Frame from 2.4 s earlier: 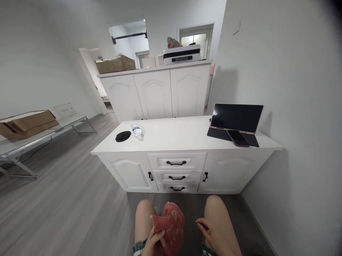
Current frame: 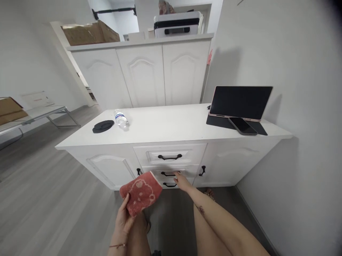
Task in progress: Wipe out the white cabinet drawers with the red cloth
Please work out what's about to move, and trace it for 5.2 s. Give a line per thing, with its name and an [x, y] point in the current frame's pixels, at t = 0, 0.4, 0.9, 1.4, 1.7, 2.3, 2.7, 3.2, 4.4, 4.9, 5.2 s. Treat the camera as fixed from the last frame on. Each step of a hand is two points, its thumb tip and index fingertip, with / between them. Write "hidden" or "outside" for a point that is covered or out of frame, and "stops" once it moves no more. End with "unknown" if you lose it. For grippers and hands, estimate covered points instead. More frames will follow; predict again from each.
red patterned cloth: [142, 192] [142, 194] [141, 196] [141, 196] [141, 196] [140, 196] [137, 196] [131, 198] [160, 181] [158, 188] [159, 188]
white drawer with black handle: [169, 173] [170, 173] [171, 176] [171, 176] [171, 176] [171, 179] [171, 183] [172, 193] [173, 207] stops
left hand: [132, 196]/[132, 188] [130, 198]/[133, 189] [128, 199]/[131, 189] [129, 199]/[131, 194] [129, 199]/[131, 194] [128, 199]/[130, 193] [123, 200]/[127, 190] [119, 204]/[121, 193] [160, 184]/[161, 180] [169, 197]/[165, 199] unknown
right hand: [175, 179]/[172, 173] [174, 182]/[171, 175] [174, 184]/[171, 178] [174, 184]/[171, 178] [174, 183]/[171, 178] [174, 184]/[172, 183] [175, 191]/[172, 189] [175, 205]/[173, 204] [177, 223]/[173, 220] stops

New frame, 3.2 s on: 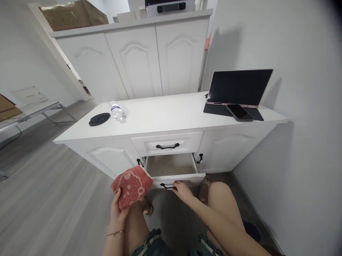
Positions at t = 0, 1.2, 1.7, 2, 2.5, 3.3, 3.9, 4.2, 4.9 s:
red patterned cloth: [133, 186] [158, 169] [158, 176] [159, 175] [160, 175] [160, 171] [160, 162] [167, 162] [181, 162]
white drawer with black handle: [170, 179] [173, 191] [172, 191] [172, 191] [171, 191] [172, 191] [172, 191] [172, 188] [170, 192]
left hand: [121, 191]/[122, 181] [159, 172]/[160, 168] [168, 183]/[164, 185] unknown
right hand: [173, 189]/[172, 189] [176, 204]/[172, 203] [177, 205]/[172, 202] [177, 204]/[172, 201] [177, 203]/[173, 202] [177, 204]/[172, 201] [176, 206]/[170, 203] [173, 200]/[169, 199] [173, 202]/[165, 198]

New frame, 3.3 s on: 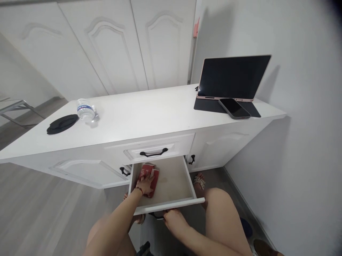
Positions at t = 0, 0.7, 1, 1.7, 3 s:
red patterned cloth: [149, 178] [149, 168] [156, 167] [172, 164] [176, 180]
left hand: [151, 192]/[154, 176] [154, 172]/[154, 169] unknown
right hand: [168, 218]/[162, 214] [167, 219]/[161, 215] [164, 213]/[159, 212] [163, 215]/[155, 210] [164, 218]/[161, 214]

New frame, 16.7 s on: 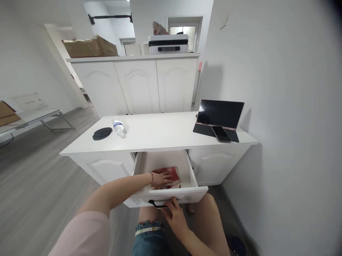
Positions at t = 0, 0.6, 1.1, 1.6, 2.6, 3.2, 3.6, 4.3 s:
red patterned cloth: [167, 177] [152, 177] [151, 175] [151, 174] hidden hidden [161, 165] [96, 204]
left hand: [162, 192]/[173, 182] [149, 192]/[159, 181] unknown
right hand: [164, 209]/[163, 207] [164, 209]/[163, 207] [164, 209]/[163, 207] [165, 210]/[163, 207] [164, 209]/[163, 207] [164, 209]/[163, 207] [165, 208]/[163, 207] [184, 242]/[180, 232]

